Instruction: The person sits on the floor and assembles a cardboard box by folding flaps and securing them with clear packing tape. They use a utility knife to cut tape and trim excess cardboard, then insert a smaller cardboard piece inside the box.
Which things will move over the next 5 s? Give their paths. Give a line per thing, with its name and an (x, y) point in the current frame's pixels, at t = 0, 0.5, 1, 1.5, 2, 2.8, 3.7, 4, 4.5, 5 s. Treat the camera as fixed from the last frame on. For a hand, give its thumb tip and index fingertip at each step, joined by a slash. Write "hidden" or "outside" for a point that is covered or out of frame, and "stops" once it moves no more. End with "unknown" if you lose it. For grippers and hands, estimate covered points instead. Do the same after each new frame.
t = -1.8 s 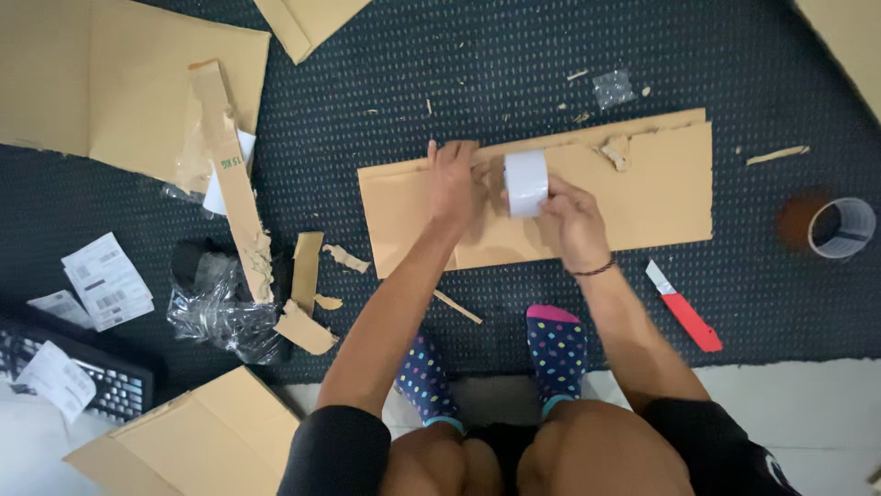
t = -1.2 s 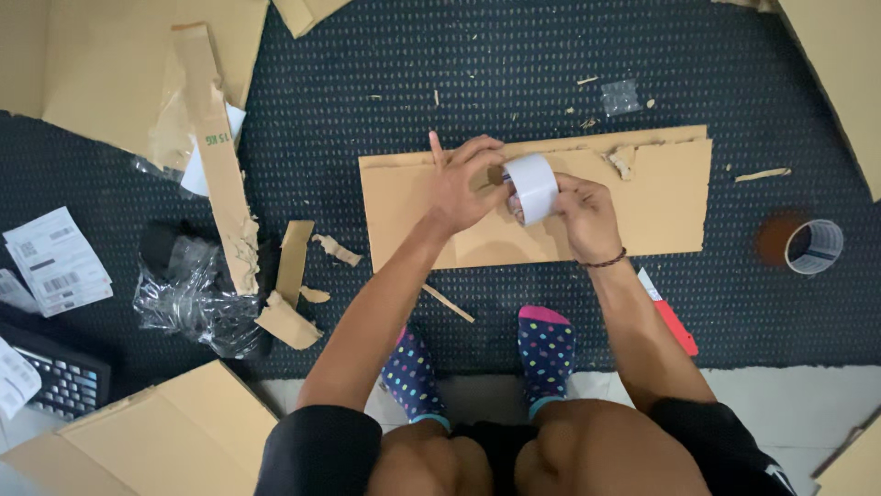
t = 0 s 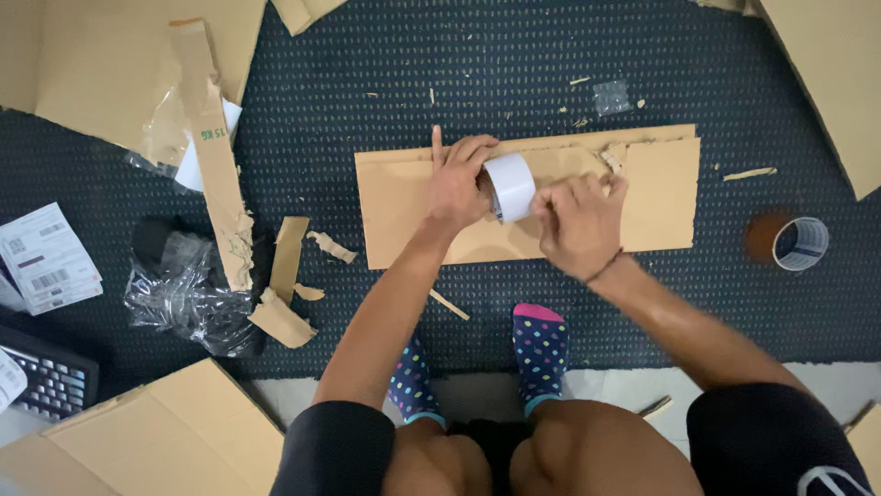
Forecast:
long folded cardboard box: (527, 197) (526, 193) (528, 190) (525, 194) (525, 220) (529, 243) (519, 194) (524, 185) (526, 184) (526, 169)
clear packing tape roll: (508, 187) (509, 182) (512, 179) (587, 190) (532, 216) (544, 234) (530, 161) (536, 164) (533, 278) (537, 269)
left hand: (481, 180)/(495, 153) (481, 176)/(494, 149) (485, 171)/(497, 142) (492, 177)/(493, 166) (492, 241)/(503, 203) (502, 281)/(523, 253) (499, 236)/(488, 161) (492, 257)/(497, 150) (492, 253)/(497, 148) (500, 239)/(498, 129)
right hand: (544, 206)/(543, 202) (533, 214)/(536, 213) (520, 235)/(527, 226) (602, 152)/(620, 151) (524, 179)/(527, 150) (516, 180)/(525, 146) (534, 140)/(524, 149) (543, 140)/(530, 151) (540, 259)/(523, 268) (543, 246)/(525, 257)

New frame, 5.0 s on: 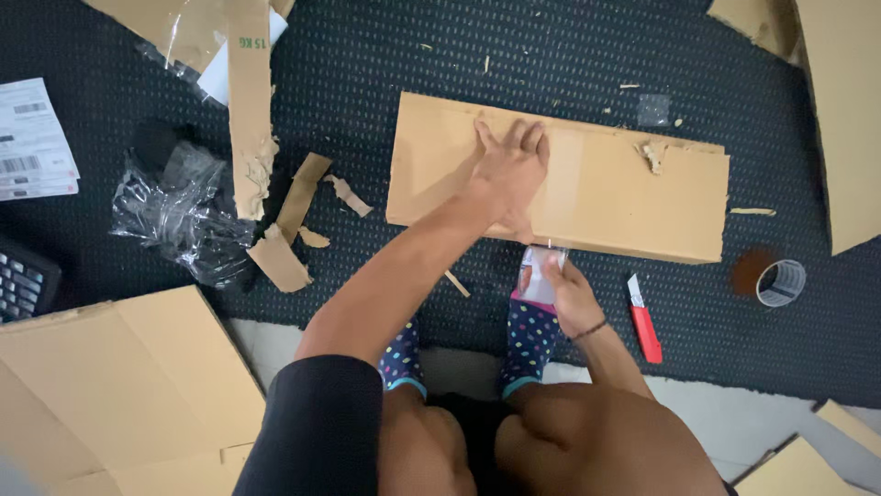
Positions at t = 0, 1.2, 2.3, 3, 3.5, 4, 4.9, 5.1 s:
long folded cardboard box: (557, 179) (589, 209) (551, 177) (546, 198) (548, 204) (550, 202) (543, 199) (543, 199)
clear packing tape roll: (538, 277) (579, 262) (559, 139) (560, 182) (538, 293) (531, 289) stops
left hand: (516, 242)/(538, 134) (563, 185)/(545, 196) (531, 138)/(517, 101) (532, 169)/(522, 124) (535, 173)/(526, 130) (535, 170)/(531, 124) (482, 245)/(521, 201) (498, 232)/(526, 195)
right hand: (550, 257)/(528, 263) (597, 240)/(572, 244) (581, 96)/(560, 122) (571, 153)/(553, 163) (554, 273)/(529, 276) (547, 268)/(523, 275) (539, 264)/(515, 272) (539, 266)/(516, 272)

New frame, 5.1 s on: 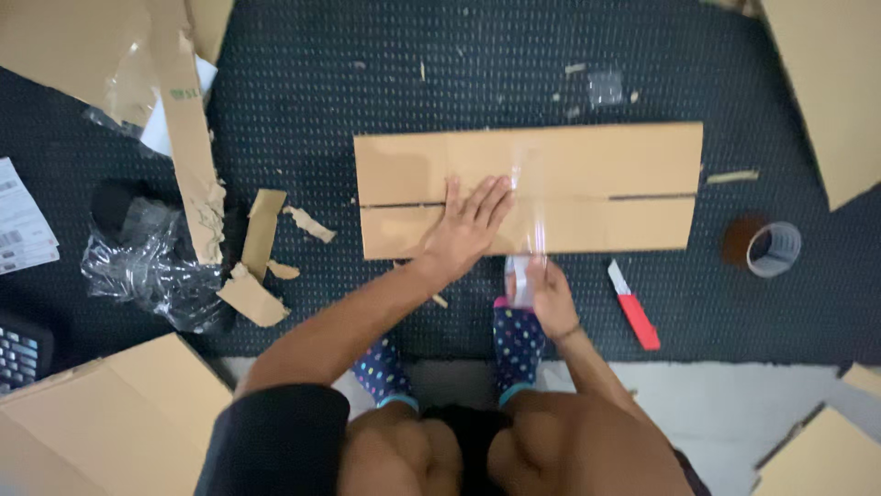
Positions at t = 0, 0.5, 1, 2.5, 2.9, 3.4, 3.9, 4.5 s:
long folded cardboard box: (529, 190) (529, 190) (534, 178) (535, 213) (530, 207) stops
clear packing tape roll: (523, 281) (524, 284) (522, 276) (540, 219) (531, 184) (529, 177) (546, 205) (545, 294)
left hand: (488, 230)/(509, 189) (469, 253)/(506, 184) (476, 234)/(513, 153) (506, 203)/(486, 170) (499, 166)/(478, 169) (506, 200)/(490, 148) (511, 199)/(499, 147) (514, 200)/(503, 147)
right hand: (534, 259)/(514, 267) (534, 262)/(510, 273) (541, 252)/(517, 266) (566, 185)/(539, 209) (552, 143)/(531, 170) (549, 134)/(526, 160) (552, 177)/(540, 189) (561, 266)/(536, 281)

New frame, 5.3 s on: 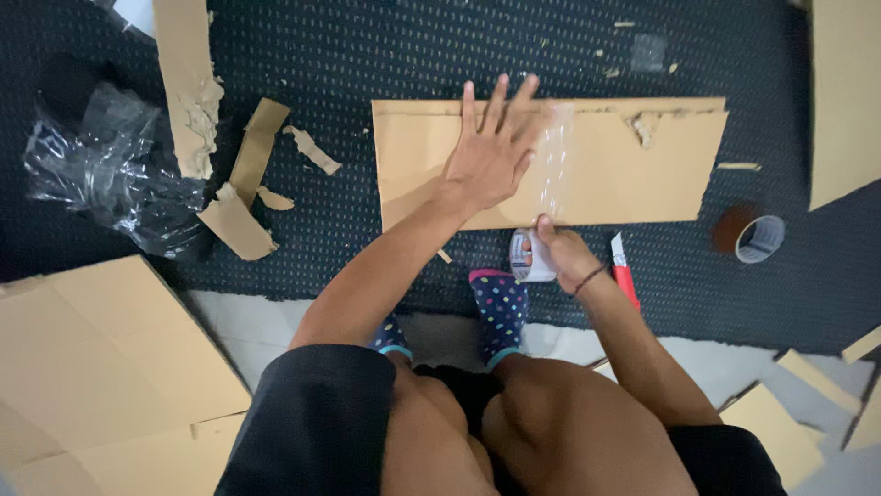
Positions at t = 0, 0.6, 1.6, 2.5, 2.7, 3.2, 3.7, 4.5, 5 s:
long folded cardboard box: (546, 163) (546, 163) (546, 163) (546, 163) (546, 163) (548, 158) (517, 118) stops
clear packing tape roll: (531, 256) (539, 254) (534, 262) (531, 257) (536, 273) (491, 295) (450, 296) (349, 90) (443, 263)
red utility knife: (622, 271) (622, 271) (622, 271) (579, 234) (592, 232) (646, 283) stops
left hand: (529, 155)/(542, 100) (542, 259)/(515, 258) (538, 228)/(541, 229) (526, 238)/(527, 232) (535, 245)/(534, 245) (521, 275)/(521, 280) (479, 288)/(482, 287) (373, 90)/(375, 63) (451, 241)/(452, 234)
right hand: (542, 218)/(527, 233) (554, 219)/(537, 226) (585, 242)/(598, 233) (589, 244)/(585, 220) (599, 244)/(600, 222) (509, 221)/(517, 194) (584, 144)/(621, 121) (564, 227)/(568, 215) (565, 299)/(573, 287)

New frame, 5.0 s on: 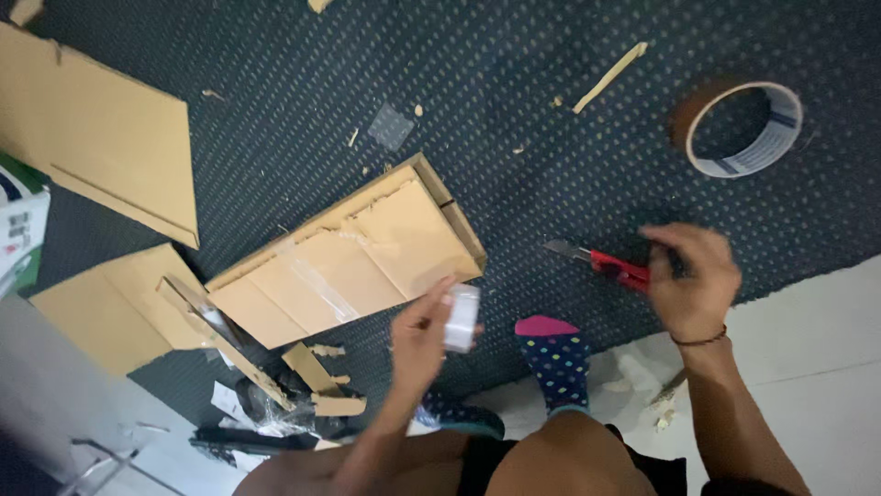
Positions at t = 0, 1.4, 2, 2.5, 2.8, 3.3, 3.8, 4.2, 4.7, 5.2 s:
long folded cardboard box: (351, 259) (351, 259) (351, 259) (351, 259) (351, 259) (328, 242) (329, 247) (322, 249) (333, 241) (324, 244)
clear packing tape roll: (460, 318) (495, 224) (502, 214) (490, 183) (485, 176) (486, 181) (519, 206) (533, 251) (534, 246) (527, 240)
left hand: (449, 299)/(458, 282) (511, 221)/(522, 192) (515, 205)/(528, 182) (497, 175)/(492, 144) (489, 178)/(467, 156) (495, 249)/(445, 143) (496, 223)/(438, 133) (509, 223)/(440, 132) (506, 202)/(462, 138) (480, 224)/(433, 134)
right hand: (647, 243)/(638, 228) (456, 103)/(462, 93) (469, 95)/(475, 52) (462, 64)/(469, 70) (487, 166)/(511, 154) (473, 200)/(484, 186) (509, 209)/(514, 202) (525, 244)/(530, 246) (528, 240)/(531, 238) (520, 235)/(524, 234)

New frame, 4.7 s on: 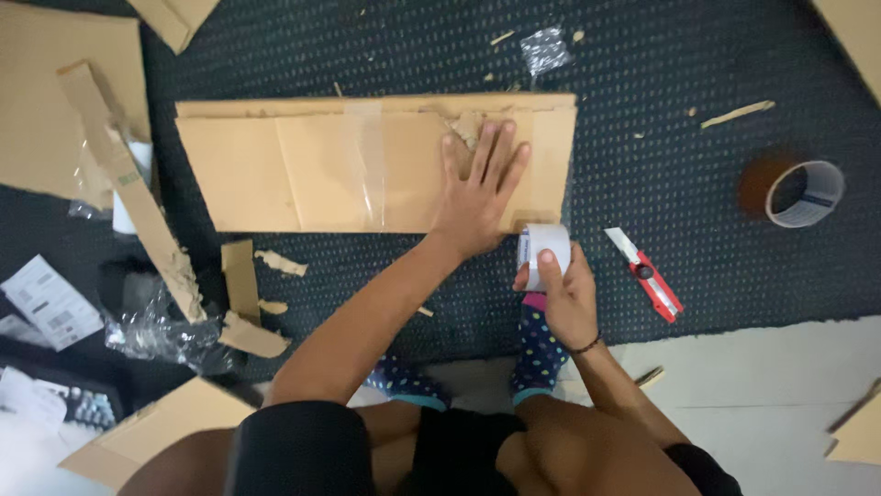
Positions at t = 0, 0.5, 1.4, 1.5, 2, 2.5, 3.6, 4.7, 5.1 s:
long folded cardboard box: (376, 165) (378, 162) (375, 160) (375, 159) (375, 150) (399, 245) (399, 185) stops
clear packing tape roll: (544, 258) (539, 250) (537, 272) (536, 271) (541, 247) (600, 307) (606, 147) (568, 295) (575, 289)
left hand: (516, 213)/(525, 139) (491, 221)/(511, 120) (495, 237)/(521, 122) (495, 239)/(521, 121) (498, 221)/(521, 107) (544, 244)/(546, 239) (554, 142)/(534, 132) (566, 122)/(545, 106) (592, 132)/(555, 95)
right hand: (546, 249)/(539, 250) (540, 243)/(533, 245) (542, 258)/(531, 260) (541, 253)/(528, 254) (542, 238)/(534, 224) (607, 287)/(578, 284) (632, 101)/(602, 117) (574, 262)/(560, 283) (580, 260)/(565, 276)

